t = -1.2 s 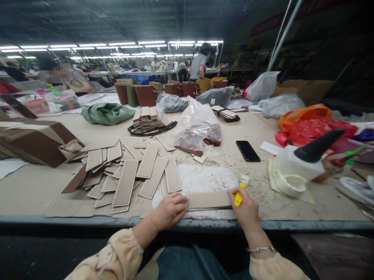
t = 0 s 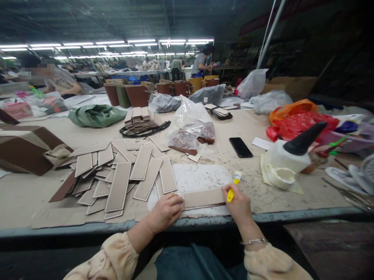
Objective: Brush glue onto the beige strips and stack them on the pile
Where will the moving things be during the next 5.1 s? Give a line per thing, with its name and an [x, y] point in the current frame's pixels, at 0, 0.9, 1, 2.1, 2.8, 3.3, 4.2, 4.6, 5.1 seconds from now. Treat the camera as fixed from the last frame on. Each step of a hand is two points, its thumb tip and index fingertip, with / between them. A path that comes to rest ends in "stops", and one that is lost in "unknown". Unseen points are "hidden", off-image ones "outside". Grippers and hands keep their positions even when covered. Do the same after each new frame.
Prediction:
yellow-handled glue brush: [233, 190] [232, 190] [232, 189] [256, 193] [231, 194] [200, 201] [239, 192] [254, 190] [261, 191]
left hand: [182, 209]/[183, 211] [183, 208]/[184, 211] [183, 208]/[184, 211] [183, 207]/[186, 209] [183, 208]/[186, 210] [183, 207]/[186, 210] [186, 200]/[186, 201] [194, 208]/[194, 193] [199, 205]/[195, 212]
right hand: [226, 188]/[225, 192] [225, 188]/[225, 192] [225, 188]/[225, 192] [246, 193]/[244, 189] [223, 198]/[221, 193] [194, 214]/[194, 203] [229, 194]/[230, 194] [242, 189]/[244, 190] [245, 189]/[250, 192]

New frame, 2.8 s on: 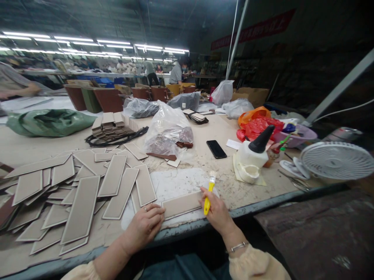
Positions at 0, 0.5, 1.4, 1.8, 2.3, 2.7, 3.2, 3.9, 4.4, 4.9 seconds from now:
yellow-handled glue brush: [209, 196] [181, 208] [215, 193] [227, 189] [232, 189] [224, 194] [224, 194] [225, 192] stops
beige strip with brown backing: [183, 205] [187, 203] [186, 204] [186, 203] [185, 212] [189, 218] [190, 218] [192, 220] stops
left hand: [162, 219]/[166, 220] [162, 219]/[166, 221] [165, 210]/[166, 210] [174, 216]/[174, 200] [177, 214]/[175, 221] [181, 218]/[176, 226] [183, 220]/[179, 228] [183, 222]/[178, 231] stops
right hand: [202, 201]/[200, 196] [175, 223]/[174, 212] [207, 197]/[208, 196] [217, 189]/[219, 190] [219, 189]/[223, 192] [212, 195]/[215, 197] [213, 195]/[214, 196] [213, 194]/[219, 197] [212, 197]/[218, 198] [215, 193]/[219, 196]

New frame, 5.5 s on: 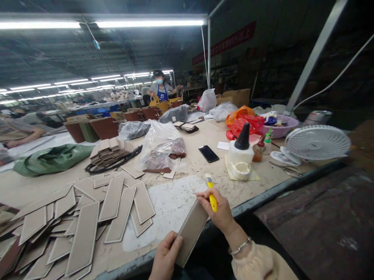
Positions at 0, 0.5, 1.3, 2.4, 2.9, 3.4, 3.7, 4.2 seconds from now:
yellow-handled glue brush: [212, 194] [215, 192] [213, 193] [210, 196] [209, 195] [208, 197] [208, 195] [201, 197]
beige strip with brown backing: [192, 231] [191, 231] [189, 228] [187, 218] [75, 193] [86, 191] stops
bunch of brown leather pieces: [157, 170] [157, 170] [157, 170] [157, 170] [157, 170] [157, 170] [166, 166] [158, 164]
left hand: [183, 236]/[180, 249] [181, 235]/[179, 246] [178, 233]/[177, 245] [168, 242]/[174, 238] [71, 206]/[66, 204] [161, 182]/[162, 183] [167, 169]/[168, 161] [173, 166]/[165, 154]
right hand: [200, 198]/[206, 199] [204, 194]/[209, 195] [203, 196]/[207, 197] [200, 204]/[206, 202] [198, 201]/[203, 202] [198, 201]/[200, 202] [197, 200]/[199, 200] [193, 203]/[192, 198]

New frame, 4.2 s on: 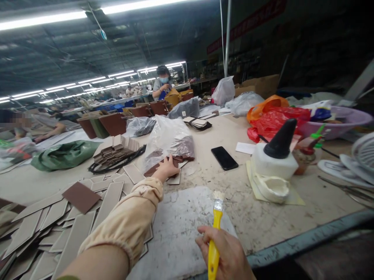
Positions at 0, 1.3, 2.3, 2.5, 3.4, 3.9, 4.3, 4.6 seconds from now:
yellow-handled glue brush: [215, 235] [240, 232] [346, 247] [335, 238] [309, 193] [313, 191] [309, 209] [304, 227]
cream rectangular strip: hidden hidden outside outside [183, 232] [184, 233] [182, 235] [180, 239]
bunch of brown leather pieces: [162, 167] [169, 188] [165, 188] stops
cream leather piece: [175, 178] [190, 188] stops
left hand: [180, 171]/[171, 156] [166, 188]/[164, 186] outside/[187, 278] outside [159, 262]/[166, 251] [157, 261]/[165, 253] [154, 264]/[164, 256] [151, 266]/[160, 262]
right hand: [202, 243]/[200, 236] [220, 235]/[226, 237] [364, 253]/[324, 227] [368, 248]/[325, 224] [314, 183]/[298, 185] [311, 187]/[301, 195] unknown

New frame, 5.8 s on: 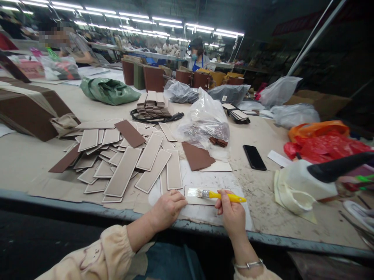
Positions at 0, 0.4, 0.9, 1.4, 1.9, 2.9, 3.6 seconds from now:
yellow-handled glue brush: [220, 196] [241, 200] [252, 204] [213, 196] [215, 200] [258, 209] [269, 212]
right hand: [222, 191]/[217, 195] [244, 194]/[237, 204] [254, 197]/[245, 203] [216, 190]/[210, 194] [217, 195]/[212, 200] [259, 204]/[252, 213] [271, 207]/[263, 209]

